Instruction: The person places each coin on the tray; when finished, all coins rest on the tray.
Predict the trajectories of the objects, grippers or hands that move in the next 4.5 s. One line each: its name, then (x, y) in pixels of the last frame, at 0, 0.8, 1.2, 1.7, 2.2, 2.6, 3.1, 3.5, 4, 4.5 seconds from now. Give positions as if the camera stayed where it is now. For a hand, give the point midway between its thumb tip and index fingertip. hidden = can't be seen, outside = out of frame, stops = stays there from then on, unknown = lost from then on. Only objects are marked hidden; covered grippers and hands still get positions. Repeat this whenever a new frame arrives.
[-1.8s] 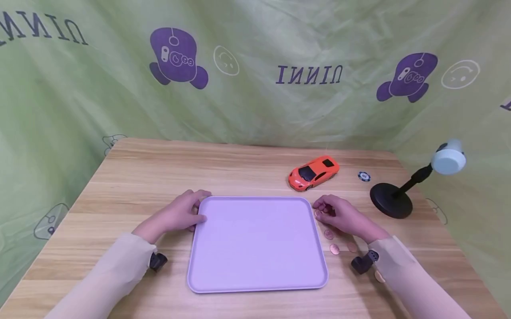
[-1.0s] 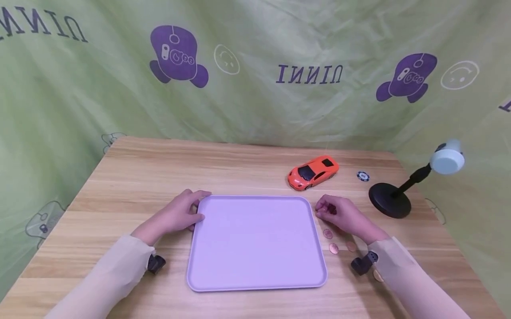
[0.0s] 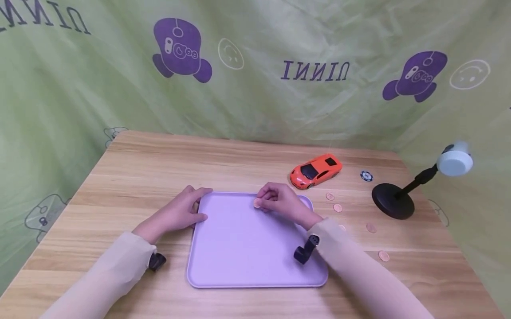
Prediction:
copper coin: (258, 203) (224, 206) (220, 206) stops
right hand: (257, 203) (223, 205) (219, 206) (220, 209) (220, 208) (230, 214) (277, 214) (325, 208) (339, 211) (336, 209)

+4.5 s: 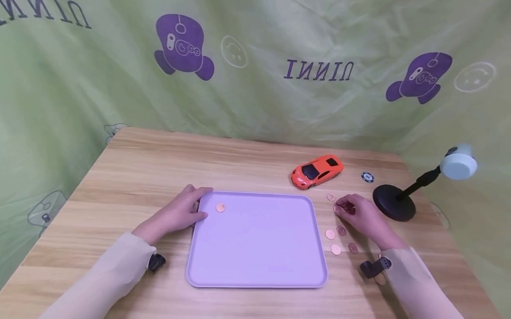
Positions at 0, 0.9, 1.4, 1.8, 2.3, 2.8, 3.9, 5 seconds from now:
copper coin: (338, 209) (339, 208) (335, 206) (310, 199) (263, 206) (243, 208) stops
right hand: (337, 210) (338, 211) (333, 207) (311, 200) (263, 206) (242, 208) (238, 209) (292, 199)

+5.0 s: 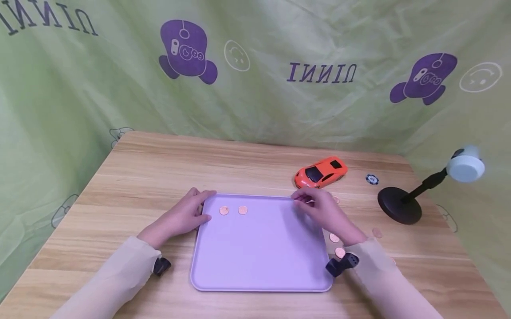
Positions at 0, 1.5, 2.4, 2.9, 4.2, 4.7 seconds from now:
copper coin: (335, 200) (335, 198) (331, 198) (297, 201) (259, 210) (259, 211)
right hand: (295, 202) (334, 199) (332, 198) (297, 201) (259, 211) (260, 212)

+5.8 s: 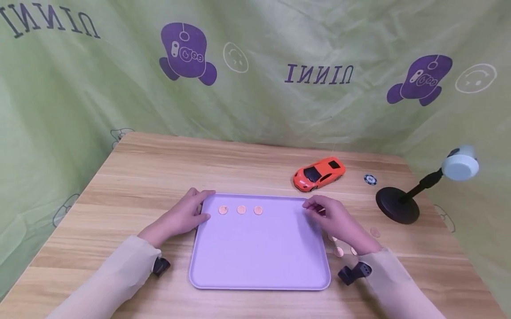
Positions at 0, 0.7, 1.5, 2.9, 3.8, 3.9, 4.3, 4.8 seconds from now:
copper coin: (343, 233) (343, 233) (345, 234) (287, 209) (275, 211) stops
right hand: (307, 212) (340, 233) (341, 237) (288, 208) (277, 211) (277, 212) (277, 211) (297, 210)

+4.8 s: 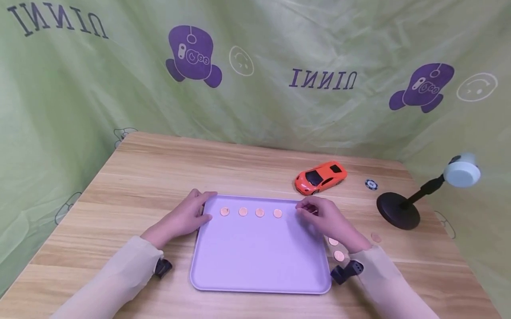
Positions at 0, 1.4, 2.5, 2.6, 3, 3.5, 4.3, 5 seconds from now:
copper coin: (333, 241) (332, 239) (331, 224) (330, 220) (318, 213) (298, 214) (294, 214) (294, 214)
right hand: (299, 212) (329, 241) (331, 226) (330, 221) (317, 214) (299, 214) (294, 216) (311, 213)

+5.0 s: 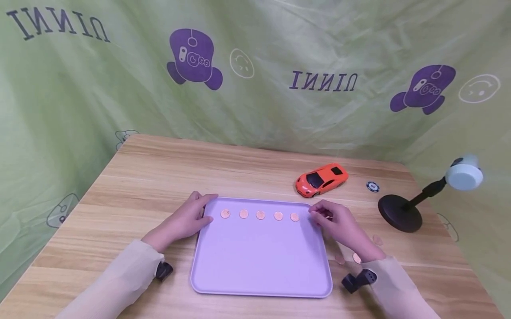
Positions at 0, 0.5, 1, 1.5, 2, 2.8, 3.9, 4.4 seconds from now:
copper coin: (339, 259) (339, 259) (340, 258) (339, 257) (328, 237) (250, 229) (224, 237) (223, 238)
right hand: (312, 216) (337, 250) (336, 258) (335, 257) (327, 237) (249, 231) (224, 237) (224, 237)

